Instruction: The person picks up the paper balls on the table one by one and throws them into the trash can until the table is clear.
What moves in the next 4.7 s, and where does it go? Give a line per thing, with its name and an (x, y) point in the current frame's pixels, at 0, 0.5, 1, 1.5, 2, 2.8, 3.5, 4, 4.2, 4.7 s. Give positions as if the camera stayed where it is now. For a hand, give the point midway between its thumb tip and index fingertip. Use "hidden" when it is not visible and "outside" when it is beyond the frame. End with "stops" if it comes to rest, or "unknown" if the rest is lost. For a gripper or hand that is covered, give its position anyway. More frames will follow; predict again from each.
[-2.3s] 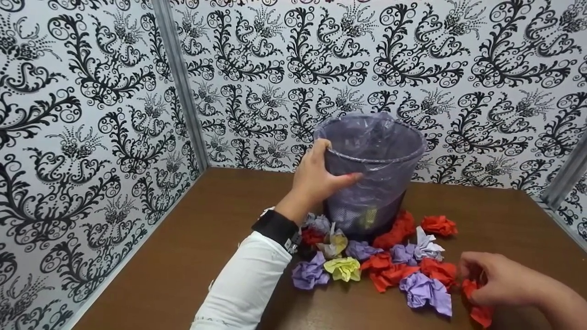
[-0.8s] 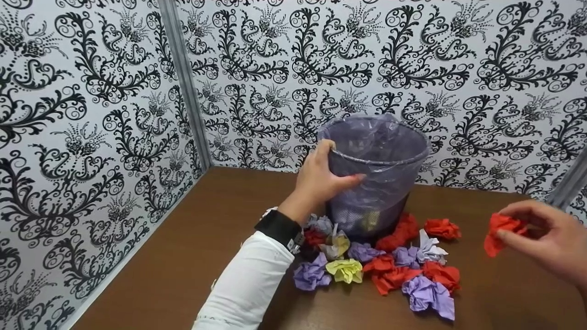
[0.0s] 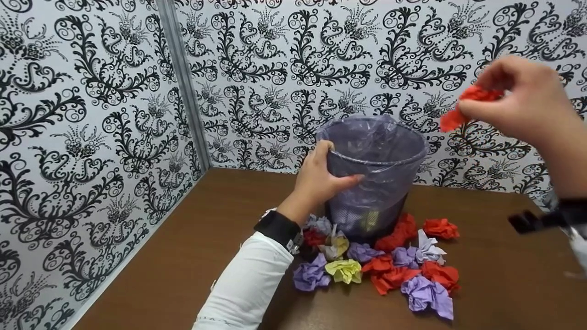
red crumpled paper ball: (468, 105) (400, 97) (368, 140) (366, 226) stops
red crumpled paper ball: (440, 228) (440, 228) (440, 228) (440, 228) (440, 228) (440, 228) (447, 237) (451, 240) (456, 233) (467, 195)
right hand: (468, 103) (403, 93) (369, 133) (370, 140) (429, 129) (431, 213) (441, 236) (449, 237) (454, 231) (462, 196)

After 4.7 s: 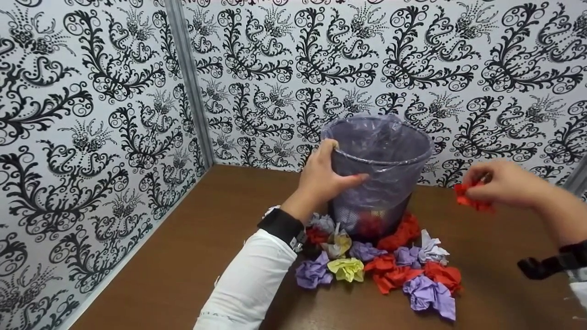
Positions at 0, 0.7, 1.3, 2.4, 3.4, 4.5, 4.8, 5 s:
red crumpled paper ball: (473, 196) (454, 111) (395, 104) hidden hidden hidden hidden hidden
right hand: (467, 197) (449, 111) (392, 106) (370, 160) (435, 172) (441, 277) (435, 280) (436, 279)

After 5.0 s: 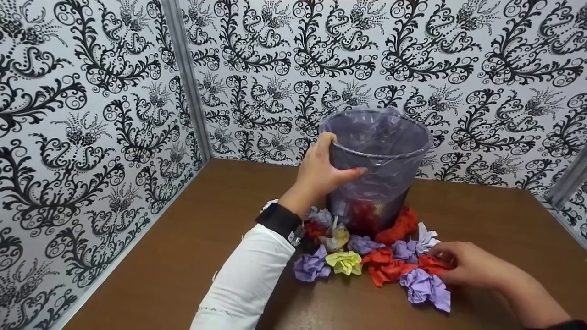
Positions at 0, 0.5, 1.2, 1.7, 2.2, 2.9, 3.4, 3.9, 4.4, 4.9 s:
red crumpled paper ball: (433, 265) (444, 259) (472, 231) (482, 212) (496, 192) (487, 102) (431, 71) (391, 97) (378, 128) (374, 149)
right hand: (434, 271) (445, 263) (465, 236) (479, 218) (497, 196) (482, 104) (427, 74) (389, 102) (382, 131) (381, 133)

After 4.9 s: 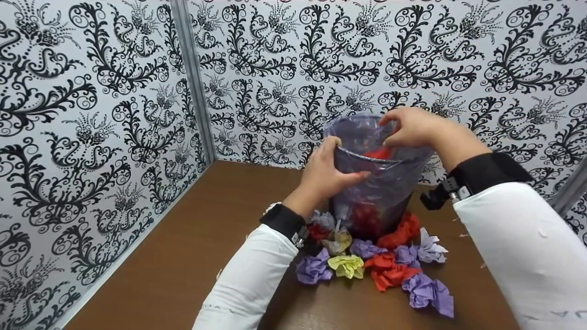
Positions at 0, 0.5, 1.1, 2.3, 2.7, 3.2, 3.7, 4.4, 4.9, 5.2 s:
pale lavender-white crumpled paper ball: (430, 248) (430, 248) (430, 248) (427, 247) (429, 247) (430, 251) (432, 246) (453, 227) (469, 207) (478, 177)
left hand: (358, 163) (358, 164) (358, 164) (357, 165) (357, 165) (358, 165) (358, 162) (354, 159) (353, 156) (351, 152)
right hand: (385, 138) (405, 137) (447, 196) (426, 248) (426, 249) (429, 250) (433, 246) (454, 228) (471, 210) (479, 181)

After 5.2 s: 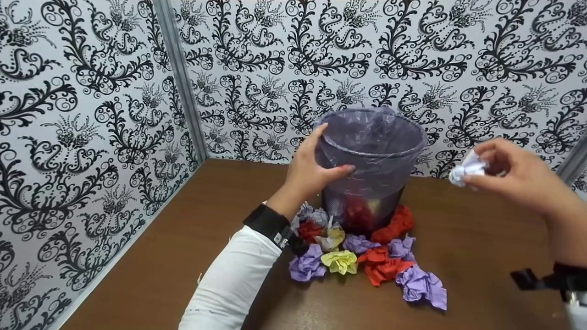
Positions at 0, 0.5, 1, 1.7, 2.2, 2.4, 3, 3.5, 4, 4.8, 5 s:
pale lavender-white crumpled paper ball: (469, 169) (463, 109) (429, 88) (379, 125) (386, 176) (389, 197) (389, 197) (389, 197) hidden hidden hidden
left hand: (341, 148) (338, 149) (331, 144) (330, 144) (328, 144) (331, 145) stops
right hand: (469, 173) (462, 115) (426, 91) (379, 129) (377, 138) (377, 134) (424, 150) (428, 226) (412, 264) (414, 286) (416, 287)

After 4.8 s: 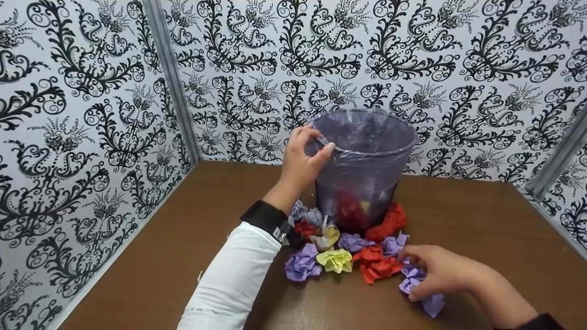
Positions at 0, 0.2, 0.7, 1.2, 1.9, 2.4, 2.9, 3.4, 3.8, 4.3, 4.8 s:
purple crumpled paper ball: (420, 289) (421, 288) (426, 285) (442, 267) (468, 221) (475, 197) (459, 117) (407, 92) (382, 100) (375, 133) (370, 141)
right hand: (408, 283) (411, 283) (416, 278) (433, 259) (468, 216) (481, 192) (466, 117) (412, 88) (385, 98) (375, 127) (372, 138)

